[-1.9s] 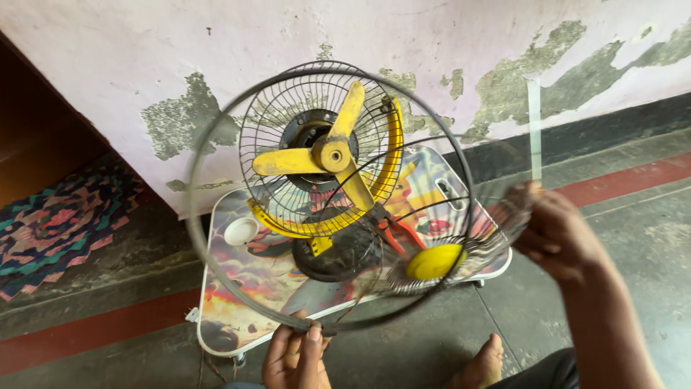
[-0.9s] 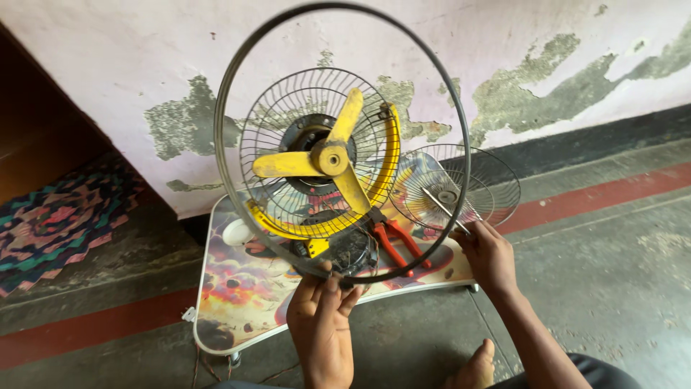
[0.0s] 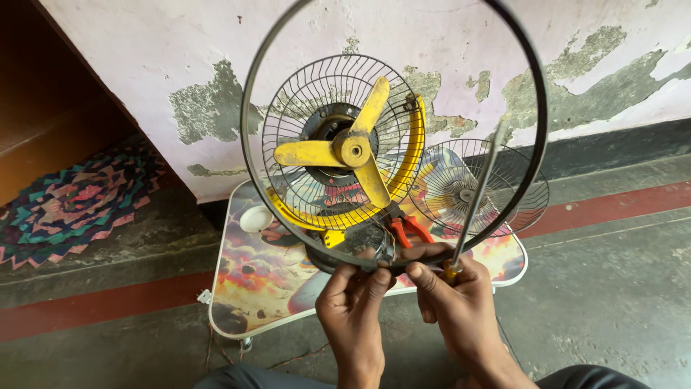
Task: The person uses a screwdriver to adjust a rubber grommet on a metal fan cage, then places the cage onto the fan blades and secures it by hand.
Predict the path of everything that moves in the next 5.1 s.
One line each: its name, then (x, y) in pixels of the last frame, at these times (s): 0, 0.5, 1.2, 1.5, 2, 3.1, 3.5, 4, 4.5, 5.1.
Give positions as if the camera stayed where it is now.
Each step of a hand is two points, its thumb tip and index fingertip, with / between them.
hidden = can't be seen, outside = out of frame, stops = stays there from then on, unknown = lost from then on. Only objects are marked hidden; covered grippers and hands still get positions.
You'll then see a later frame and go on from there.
black fan guard rim ring: (394, 119) (407, 146) (377, 138) (378, 201) (179, 222) (235, 260) (236, 261) (230, 265) (217, 268) (213, 269)
yellow-handled screwdriver: (466, 227) (488, 217) (489, 209) (517, 209) (452, 242) (393, 286) (388, 285) (381, 289) (374, 296) (373, 291)
left hand: (381, 272)/(371, 252) (354, 269)/(380, 263) (393, 276)/(395, 268) (411, 297)/(433, 287) (270, 277)/(291, 222) (285, 239)/(293, 197) (291, 234)/(291, 196) (297, 230)/(291, 197) (303, 231)/(289, 198) (303, 234)/(285, 198)
right hand: (413, 267)/(405, 252) (438, 259)/(433, 253) (442, 254)/(434, 228) (476, 253)/(442, 219) (489, 294)/(483, 269) (442, 315)/(418, 296) (430, 300)/(395, 284) (421, 306)/(385, 290) (409, 315)/(376, 298) (403, 322)/(383, 291)

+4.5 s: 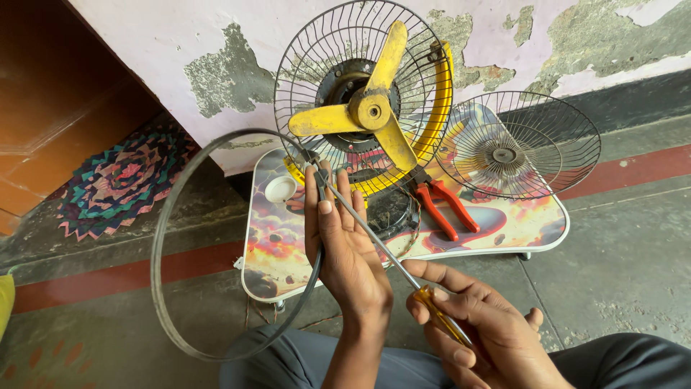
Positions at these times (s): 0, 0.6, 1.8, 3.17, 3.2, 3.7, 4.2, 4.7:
black fan guard rim ring: (239, 245) (234, 246) (255, 258) (209, 187) (201, 188) (197, 196) (234, 204) (255, 208)
yellow-handled screwdriver: (405, 272) (404, 266) (410, 267) (410, 198) (410, 198) (401, 199) (393, 203) (404, 240)
left hand: (324, 204)/(309, 169) (324, 208)/(305, 170) (318, 209)/(313, 172) (331, 139)/(316, 100) (331, 139)/(315, 100) (330, 142)/(313, 105) (321, 146)/(309, 113) (324, 166)/(319, 125)
right hand: (444, 293)/(407, 273) (437, 300)/(415, 266) (441, 307)/(421, 268) (436, 249)/(422, 197) (436, 248)/(421, 197) (426, 247)/(410, 211) (423, 269)/(411, 214) (427, 280)/(416, 271)

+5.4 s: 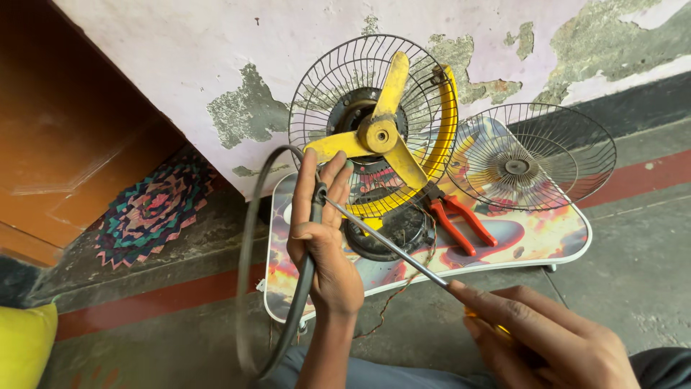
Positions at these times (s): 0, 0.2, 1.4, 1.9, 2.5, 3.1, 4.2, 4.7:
black fan guard rim ring: (281, 263) (295, 264) (278, 267) (284, 277) (286, 283) (252, 287) (254, 292) (241, 293)
yellow-handled screwdriver: (432, 276) (439, 275) (449, 272) (440, 264) (457, 272) (443, 268) (446, 269) (455, 264)
left hand: (296, 219)/(309, 155) (313, 220)/(317, 149) (361, 228)/(361, 166) (360, 206)/(364, 172) (366, 210)/(364, 180) (367, 214)/(362, 179) (361, 211)/(354, 176) (361, 220)/(358, 183)
right hand: (481, 329)/(463, 282) (483, 330)/(463, 282) (483, 327)/(462, 273) (482, 319)/(465, 270) (488, 315)/(494, 285) (471, 304)/(493, 286) (476, 307)/(474, 280) (485, 290)/(500, 282)

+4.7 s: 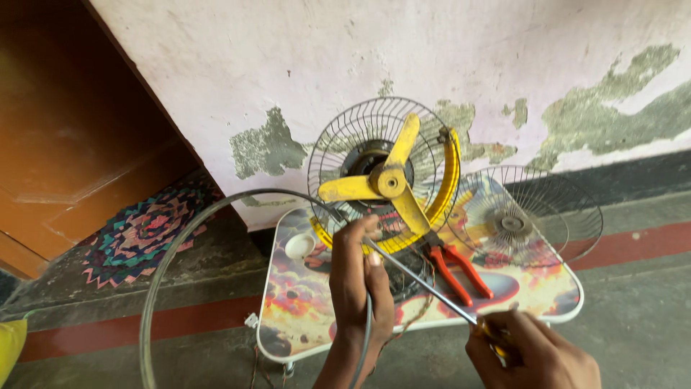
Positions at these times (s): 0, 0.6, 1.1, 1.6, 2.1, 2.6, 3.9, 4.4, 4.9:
black fan guard rim ring: (256, 311) (261, 320) (254, 314) (258, 318) (276, 314) (347, 368) (460, 196) (474, 177) (471, 189)
yellow-handled screwdriver: (450, 304) (447, 307) (440, 311) (449, 306) (486, 294) (455, 281) (451, 77) (597, 169) (581, 223)
left hand: (372, 253)/(370, 219) (364, 254)/(363, 221) (368, 250)/(367, 216) (365, 253)/(366, 219) (317, 268)/(335, 233) (276, 318)/(346, 322) (415, 119)/(465, 149) (471, 85)/(493, 89) (462, 94)/(479, 105)
right hand: (477, 331)/(491, 325) (476, 326)/(488, 317) (462, 339)/(469, 336) (477, 332)/(487, 314) (500, 319)/(512, 316) (414, 352)/(421, 291) (466, 117)/(458, 107) (609, 212)/(597, 190) (591, 235)/(566, 192)

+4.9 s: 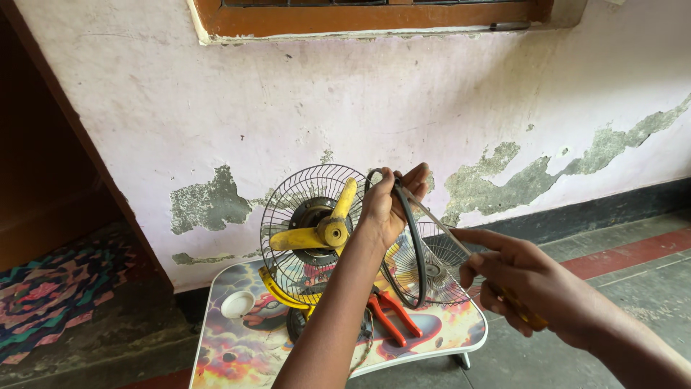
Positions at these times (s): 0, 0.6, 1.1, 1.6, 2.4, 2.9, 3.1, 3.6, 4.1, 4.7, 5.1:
black fan guard rim ring: (395, 238) (401, 239) (402, 240) (406, 231) (411, 237) (413, 231) (406, 236) (407, 236) (407, 239) (404, 234) (412, 234)
yellow-handled screwdriver: (470, 254) (464, 231) (454, 221) (461, 219) (461, 228) (486, 254) (481, 261) (483, 255) (481, 260) (477, 266) (484, 258)
left hand: (385, 167)/(397, 175) (393, 167)/(403, 177) (395, 169)/(406, 177) (400, 169)/(410, 176) (404, 171)/(415, 182) (411, 169)/(422, 182) (417, 175)/(425, 189) (407, 179)/(418, 193) stops
right hand: (476, 259)/(458, 234) (469, 248)/(458, 213) (463, 248)/(452, 206) (478, 247)/(456, 210) (494, 272)/(459, 218) (500, 276)/(483, 285) (495, 271)/(479, 295) (491, 277)/(511, 281) (488, 275)/(476, 273) (491, 272)/(464, 301) (492, 273)/(496, 291)

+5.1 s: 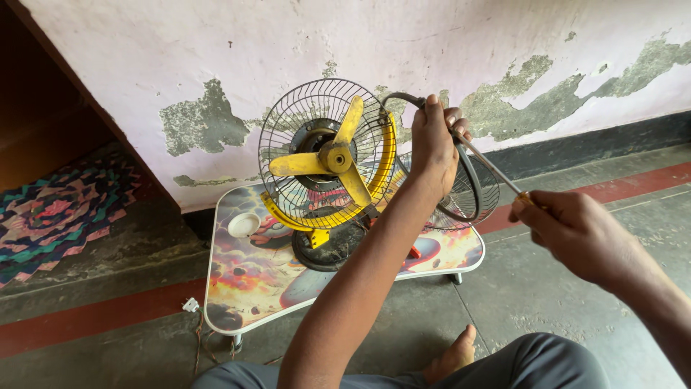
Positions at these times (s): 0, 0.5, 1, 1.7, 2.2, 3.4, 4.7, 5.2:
black fan guard rim ring: (430, 158) (427, 156) (431, 162) (422, 163) (472, 195) (438, 242) (454, 227) (492, 187)
yellow-handled screwdriver: (512, 187) (507, 190) (510, 191) (540, 196) (532, 145) (491, 302) (520, 280) (544, 265)
left hand: (432, 96)/(442, 114) (429, 92)/(440, 111) (431, 100)/(442, 116) (421, 118)/(435, 125) (447, 189)/(466, 213) (413, 180)/(428, 186) (452, 181)/(469, 184) (491, 163)/(509, 164)
right hand: (518, 204)/(518, 223) (528, 208)/(506, 221) (521, 209)/(524, 219) (547, 218)/(556, 220) (521, 200)/(515, 174) (512, 343)/(501, 305) (542, 343)/(533, 285) (568, 336)/(557, 285)

